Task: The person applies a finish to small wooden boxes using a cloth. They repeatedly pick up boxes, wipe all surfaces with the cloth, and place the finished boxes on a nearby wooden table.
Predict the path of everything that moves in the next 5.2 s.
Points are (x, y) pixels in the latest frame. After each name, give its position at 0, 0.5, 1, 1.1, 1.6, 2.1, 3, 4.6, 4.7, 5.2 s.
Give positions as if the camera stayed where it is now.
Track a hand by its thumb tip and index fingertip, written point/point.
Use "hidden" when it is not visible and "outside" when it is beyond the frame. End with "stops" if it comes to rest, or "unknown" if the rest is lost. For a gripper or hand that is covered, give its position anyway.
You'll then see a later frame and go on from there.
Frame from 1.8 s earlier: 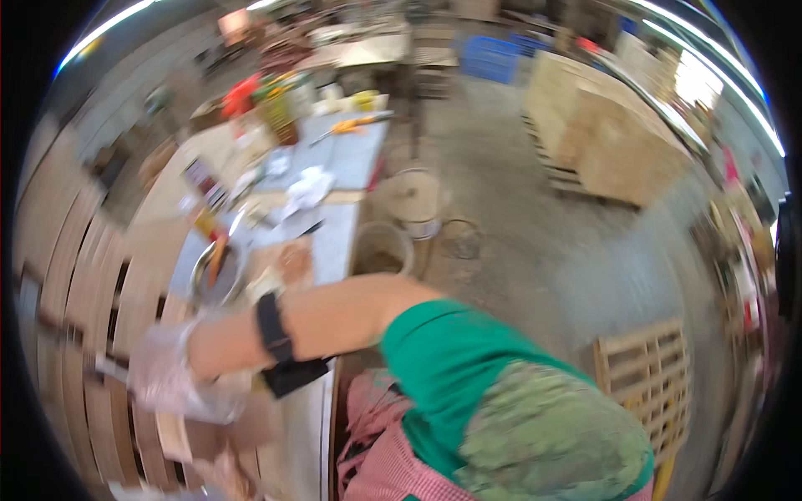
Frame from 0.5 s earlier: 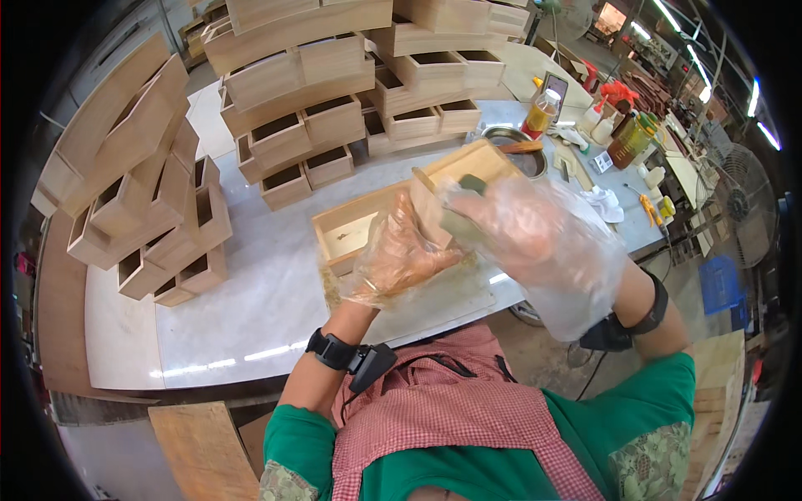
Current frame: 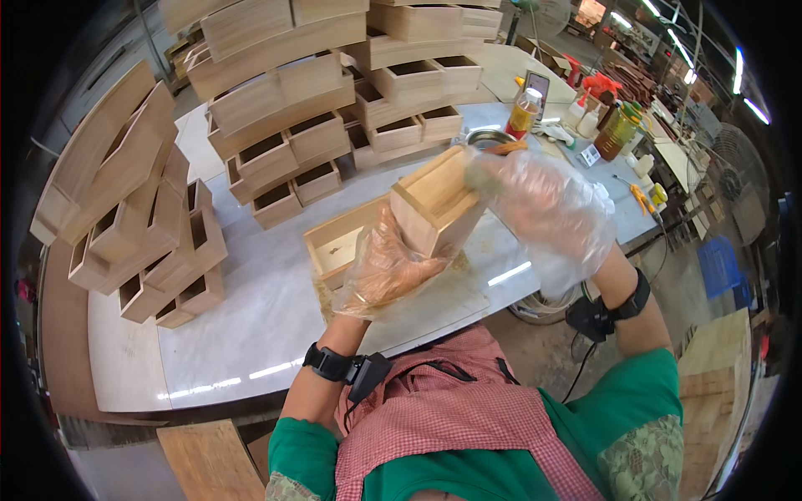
long rectangular wooden box: (439, 207) (442, 207) (435, 214) (432, 215) (421, 209) (443, 225) (422, 273) (412, 280) stops
green wiping cloth: (481, 175) (506, 161) (442, 147) (469, 170) (441, 195) (507, 161) (360, 301) (493, 220) (493, 222) (437, 244)
left hand: (447, 255)/(400, 200) (447, 253)/(404, 200) (441, 262)/(396, 206) (440, 261)/(396, 205) (438, 262)/(403, 208) (429, 308)/(391, 265) (381, 343)/(357, 306) (375, 343)/(352, 308) (377, 341)/(353, 305) (391, 329)/(360, 291)
right hand: (490, 207)/(460, 172) (516, 189)/(503, 169) (461, 166)/(444, 143) (480, 185)/(464, 158) (461, 226)/(445, 198) (518, 190)/(500, 163) (389, 319)/(382, 310) (492, 236)/(492, 224) (495, 235)/(495, 225) (448, 265)/(425, 247)

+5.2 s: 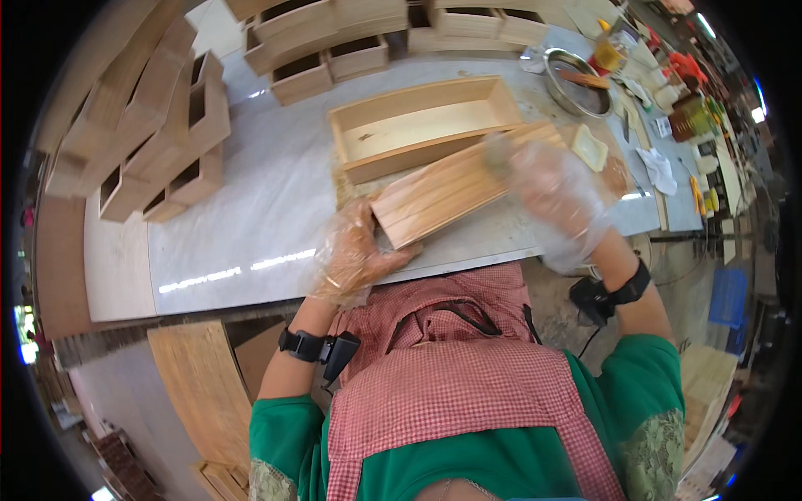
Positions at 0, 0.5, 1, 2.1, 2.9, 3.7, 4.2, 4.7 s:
long rectangular wooden box: (461, 188) (463, 189) (460, 191) (458, 180) (392, 144) (439, 115) (443, 126) (460, 120)
green wiping cloth: (499, 157) (464, 163) (458, 152) (595, 146) (586, 94) (602, 84) (481, 70) (466, 21)
left hand: (418, 246)/(388, 192) (422, 245)/(394, 198) (420, 247)/(393, 201) (403, 245)/(368, 189) (348, 201)/(244, 89) (432, 172)/(363, 81) (439, 174)/(384, 75) (452, 172)/(394, 76)
right hand: (506, 185)/(484, 156) (450, 196)/(430, 176) (452, 194)/(432, 175) (596, 161)/(596, 143) (581, 104)/(585, 100) (610, 86)/(604, 74) (521, 94)/(485, 41) (500, 62)/(468, 36)

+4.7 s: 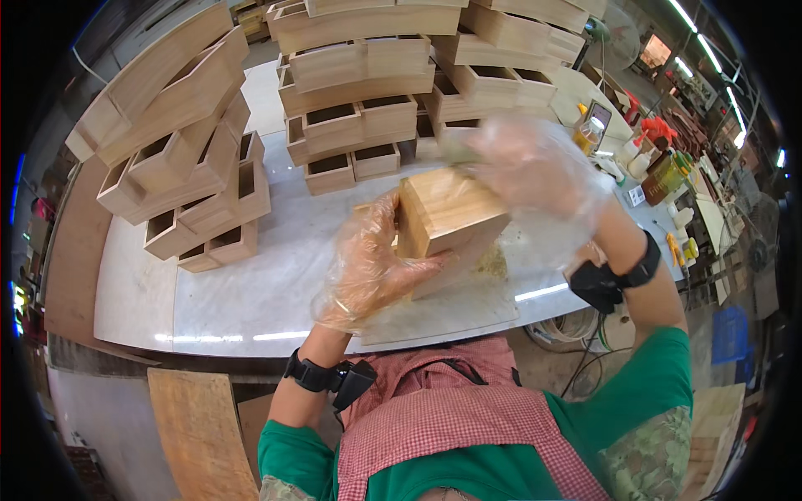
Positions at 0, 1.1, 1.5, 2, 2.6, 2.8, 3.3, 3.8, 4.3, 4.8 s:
long rectangular wooden box: (451, 223) (454, 218) (452, 218) (457, 218) (452, 222) (454, 222) (446, 224) (449, 225) (447, 222) (423, 258)
green wiping cloth: (456, 150) (468, 165) (478, 217) (505, 206) (495, 180) (473, 149) (447, 165) (451, 153) (555, 178) (588, 215)
left hand: (445, 259)/(408, 190) (440, 261)/(407, 194) (448, 263)/(414, 196) (448, 262)/(413, 193) (442, 262)/(408, 195) (444, 258)/(412, 191) (441, 259)/(409, 193) (442, 262)/(407, 196) (448, 260)/(401, 163) (344, 266)/(325, 231)
right hand: (478, 180)/(457, 161) (487, 214)/(460, 186) (497, 243)/(452, 215) (508, 246)/(490, 212) (500, 188)/(496, 167) (488, 167)/(482, 148) (471, 184)/(461, 171) (460, 181)/(452, 162) (549, 191)/(546, 171) (585, 220)/(584, 208)

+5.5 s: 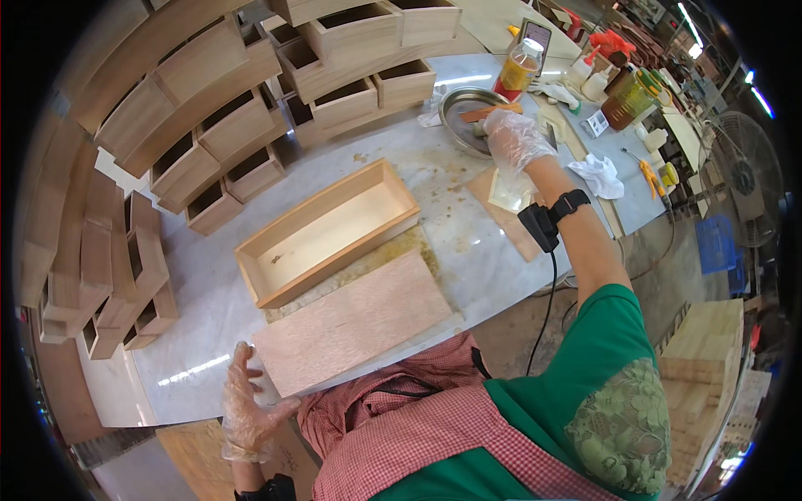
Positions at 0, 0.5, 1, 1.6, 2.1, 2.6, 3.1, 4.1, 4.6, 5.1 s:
long rectangular wooden box: (353, 322) (355, 321) (365, 285) (374, 284) (381, 282) (386, 277) (385, 280) (375, 284) (365, 318) (367, 316)
green wiping cloth: (484, 128) (509, 128) (414, 254) (320, 281) (313, 276) (281, 306) (301, 341) (399, 283) (422, 268) (385, 266)
left hand: (301, 404)/(245, 346) (309, 397)/(253, 320) (337, 367)/(283, 300) (336, 364)/(291, 301) (335, 360)/(291, 301) (338, 364)/(286, 299) (336, 359)/(288, 301) (335, 364)/(291, 303) (332, 389)/(284, 325) (330, 387)/(284, 323)
right hand: (499, 136)/(490, 130) (512, 141)/(503, 127) (411, 287)/(401, 264) (346, 310)/(333, 293) (340, 300)/(313, 286) (313, 334)/(276, 313) (326, 354)/(288, 338) (422, 277)/(411, 260) (427, 304)/(419, 284) (395, 294)/(393, 274)

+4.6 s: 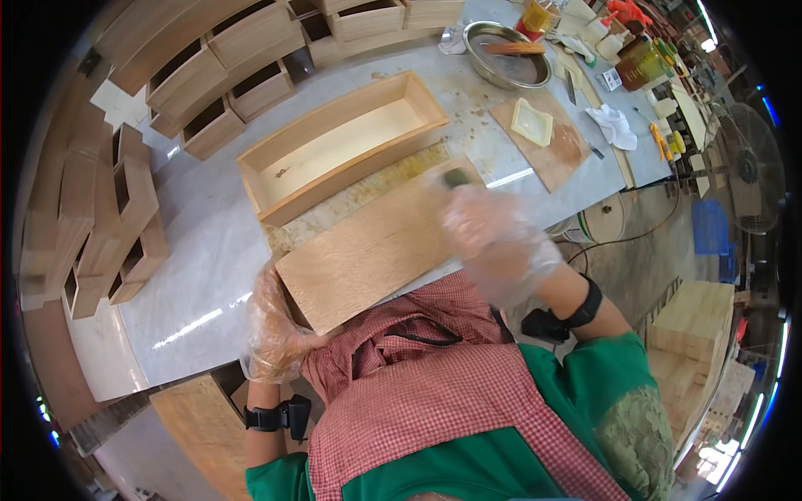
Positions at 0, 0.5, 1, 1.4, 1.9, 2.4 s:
long rectangular wooden box: (378, 245) (382, 242) (379, 240) (386, 236) (260, 319) (203, 326)
green wiping cloth: (451, 183) (410, 180) (481, 192) (507, 179) (408, 213) (412, 213)
left hand: (342, 324)/(289, 252) (340, 322)/(289, 248) (342, 323)/(291, 252) (296, 303)/(275, 263) (230, 403)/(170, 357) (239, 405)/(223, 391)
right hand: (456, 222)/(448, 200) (420, 211)/(418, 190) (486, 220)/(474, 192) (514, 196)/(507, 174) (412, 225)/(404, 200) (403, 213)/(407, 198)

